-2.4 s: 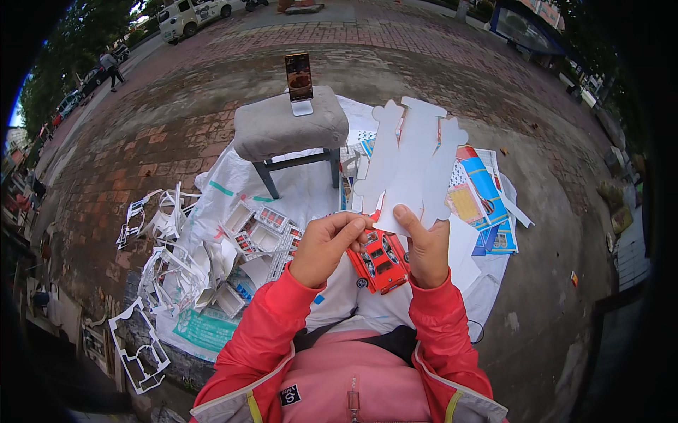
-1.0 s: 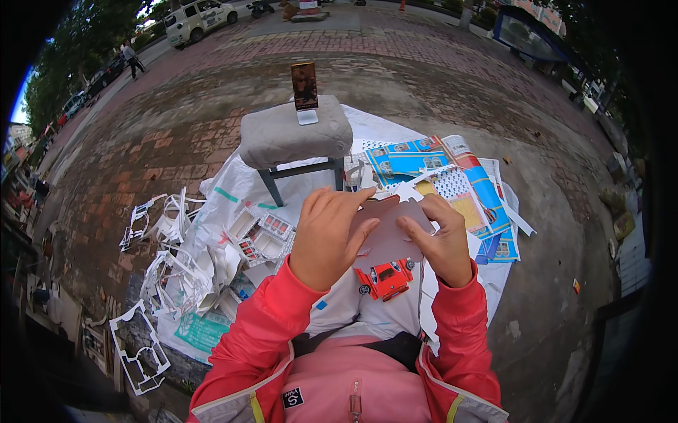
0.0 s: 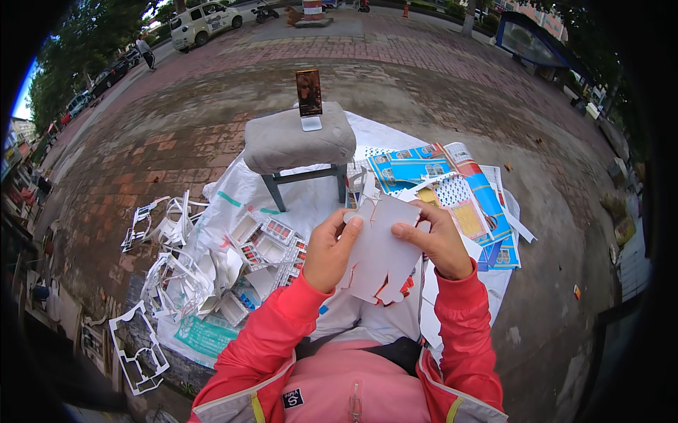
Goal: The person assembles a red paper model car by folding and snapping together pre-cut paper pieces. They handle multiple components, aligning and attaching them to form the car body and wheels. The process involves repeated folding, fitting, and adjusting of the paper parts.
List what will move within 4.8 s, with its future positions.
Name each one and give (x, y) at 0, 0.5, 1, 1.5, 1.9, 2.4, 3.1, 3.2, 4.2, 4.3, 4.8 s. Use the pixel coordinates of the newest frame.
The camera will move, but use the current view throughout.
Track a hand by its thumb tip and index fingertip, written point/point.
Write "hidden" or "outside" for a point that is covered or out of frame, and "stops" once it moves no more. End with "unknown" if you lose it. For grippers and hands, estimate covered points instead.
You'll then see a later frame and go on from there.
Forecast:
large red paper car body cutout with white back: (381, 249) (381, 242) (378, 239) (378, 240) (378, 240) (379, 237) (375, 237) (376, 238) (374, 255) (372, 261) (377, 267)
left hand: (360, 220)/(366, 221) (362, 222)/(364, 214) (364, 227)/(363, 214) (365, 227)/(362, 217) (366, 222)/(361, 215) (362, 219)/(357, 212) (364, 221)/(363, 215) (365, 222)/(365, 215) (369, 222)/(369, 213) (370, 226)/(369, 216) (371, 232)/(370, 226)
right hand: (395, 228)/(393, 219) (391, 233)/(389, 229) (387, 231)/(389, 228) (386, 232)/(384, 227) (385, 230)/(385, 224) (383, 229)/(384, 226) (381, 232)/(378, 225) (384, 230)/(382, 225) (386, 237)/(382, 231) (386, 240)/(383, 234) (385, 243)/(383, 236)

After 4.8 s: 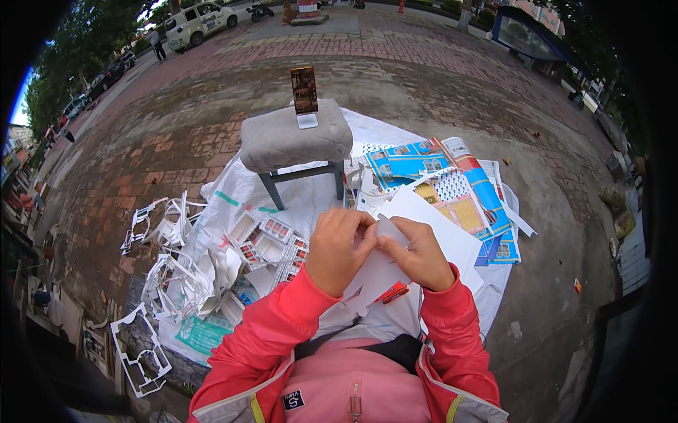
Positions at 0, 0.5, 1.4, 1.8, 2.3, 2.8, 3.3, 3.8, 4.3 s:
large red paper car body cutout with white back: (375, 264) (378, 261) (367, 275) (370, 272) (381, 256) (381, 198) (354, 170) (368, 174) (375, 180)
left hand: (368, 229)/(367, 222) (370, 239)/(378, 223) (368, 224)/(370, 219) (366, 225)/(363, 219) (378, 227)/(380, 217) (368, 222)/(368, 206) (334, 210)/(317, 170) (351, 224)/(351, 195) (361, 236)/(357, 198)
right hand: (382, 240)/(381, 233) (383, 235)/(384, 233) (382, 243)/(374, 242) (378, 243)/(374, 240) (383, 231)/(387, 234) (399, 218)/(394, 192) (411, 233)/(411, 201) (390, 243)/(394, 216) (400, 234)/(394, 211)

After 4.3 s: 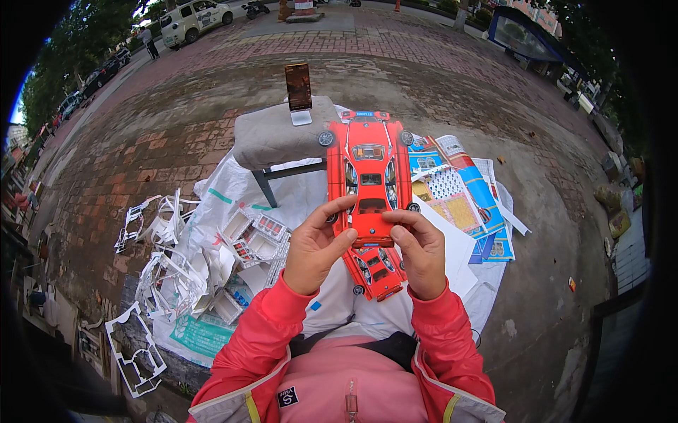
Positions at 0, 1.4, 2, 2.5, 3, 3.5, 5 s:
large red paper car body cutout with white back: (369, 178) (360, 196) (365, 198) (366, 200) (371, 199) (371, 202) (384, 185)
left hand: (354, 233)/(350, 196) (348, 251)/(346, 229) (354, 258)/(352, 231) (352, 258)/(354, 235) (352, 261)/(347, 240) (350, 263)/(349, 241) (374, 229)/(351, 228)
right hand: (394, 232)/(388, 209) (412, 245)/(394, 232) (393, 259)/(396, 236) (390, 256)/(397, 236) (390, 255)/(396, 240) (392, 257)/(397, 243) (392, 225)/(416, 200)

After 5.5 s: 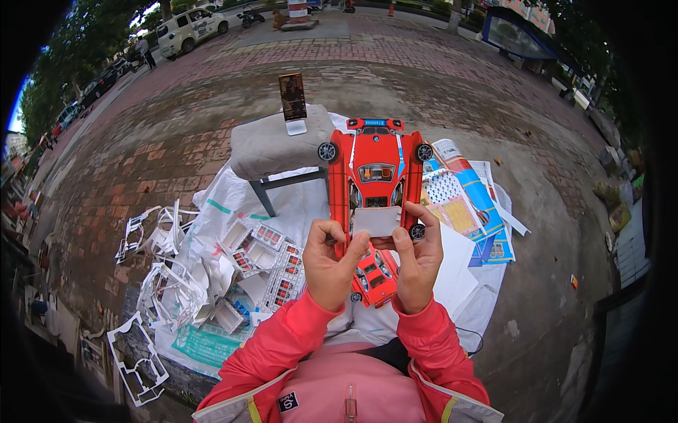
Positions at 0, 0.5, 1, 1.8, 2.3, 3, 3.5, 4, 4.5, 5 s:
large red paper car body cutout with white back: (376, 194) (371, 196) (368, 194) (370, 179) (372, 178) (378, 170) (379, 177) (380, 178) (378, 178) (376, 170)
left hand: (365, 236)/(343, 232) (339, 232)/(348, 209) (343, 244)/(344, 202) (360, 255)/(360, 221) (361, 257)/(359, 226) (367, 248)/(364, 217) (368, 245)/(368, 226) (365, 241)/(368, 229) (361, 242)/(363, 226) (356, 232)/(330, 189)
right hand: (400, 230)/(403, 206) (387, 241)/(383, 221) (384, 249)/(384, 215) (384, 252)/(380, 232) (388, 251)/(384, 231) (385, 247)/(386, 225) (388, 245)/(389, 230) (390, 244)/(388, 232) (389, 246)/(389, 230) (391, 244)/(404, 216)

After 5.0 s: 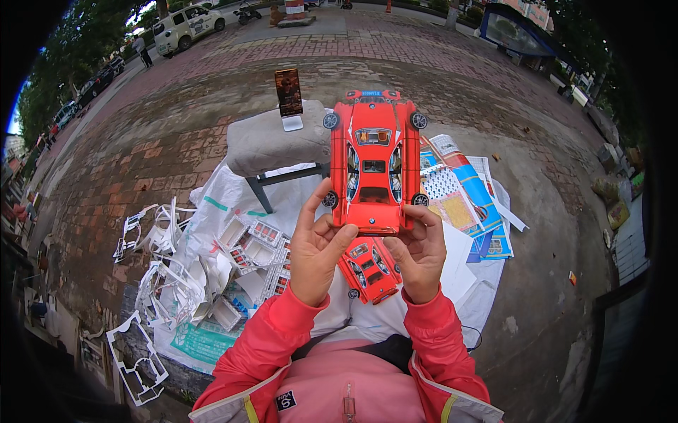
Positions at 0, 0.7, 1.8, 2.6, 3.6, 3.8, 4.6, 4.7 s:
large red paper car body cutout with white back: (373, 165) (368, 168) (373, 175) (378, 180) (350, 193) (342, 197) (357, 206) (362, 204)
left hand: (353, 228)/(326, 184) (352, 231)/(337, 189) (358, 240)/(348, 194) (350, 246)/(351, 193) (309, 220)/(339, 212) (334, 225)/(347, 212) (333, 235)/(324, 196) (338, 247)/(321, 195)
right hand: (388, 240)/(402, 212) (403, 228)/(402, 218) (409, 232)/(410, 218) (401, 241)/(402, 225) (388, 222)/(400, 202) (380, 232)/(389, 217) (382, 254)/(374, 232) (381, 253)/(376, 233)

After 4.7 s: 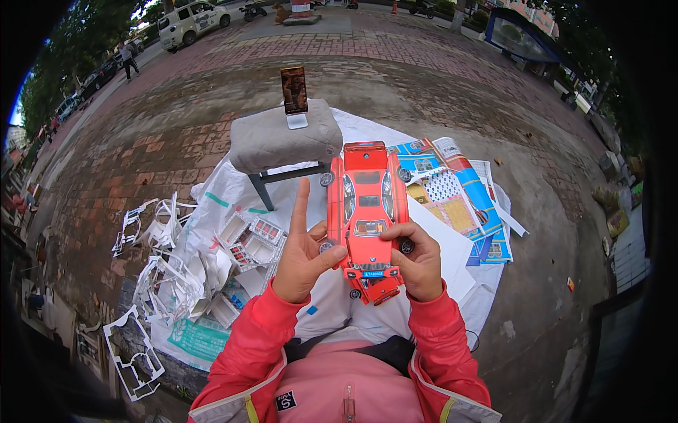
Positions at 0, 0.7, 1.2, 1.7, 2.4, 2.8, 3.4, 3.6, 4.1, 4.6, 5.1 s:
large red paper car body cutout with white back: (368, 204) (367, 206) (364, 206) (366, 201) (374, 196) (377, 193) (350, 172) (353, 173) (360, 189) (362, 188) (375, 184)
left hand: (342, 247)/(327, 194) (346, 262)/(353, 241) (346, 257)/(348, 243) (354, 246)/(349, 236) (357, 238)/(349, 220) (360, 249)/(357, 209) (355, 252)/(345, 196) (356, 255)/(348, 199) (356, 257)/(352, 206) (355, 254)/(355, 207) (348, 242)/(356, 196)
right hand: (384, 254)/(380, 234) (383, 262)/(390, 245) (384, 253)/(385, 244) (383, 241)/(389, 238) (386, 234)/(393, 232) (391, 238)/(383, 234) (381, 244)/(375, 224) (378, 248)/(373, 227) (376, 254)/(379, 231) (386, 247)/(383, 230) (395, 246)/(390, 228)

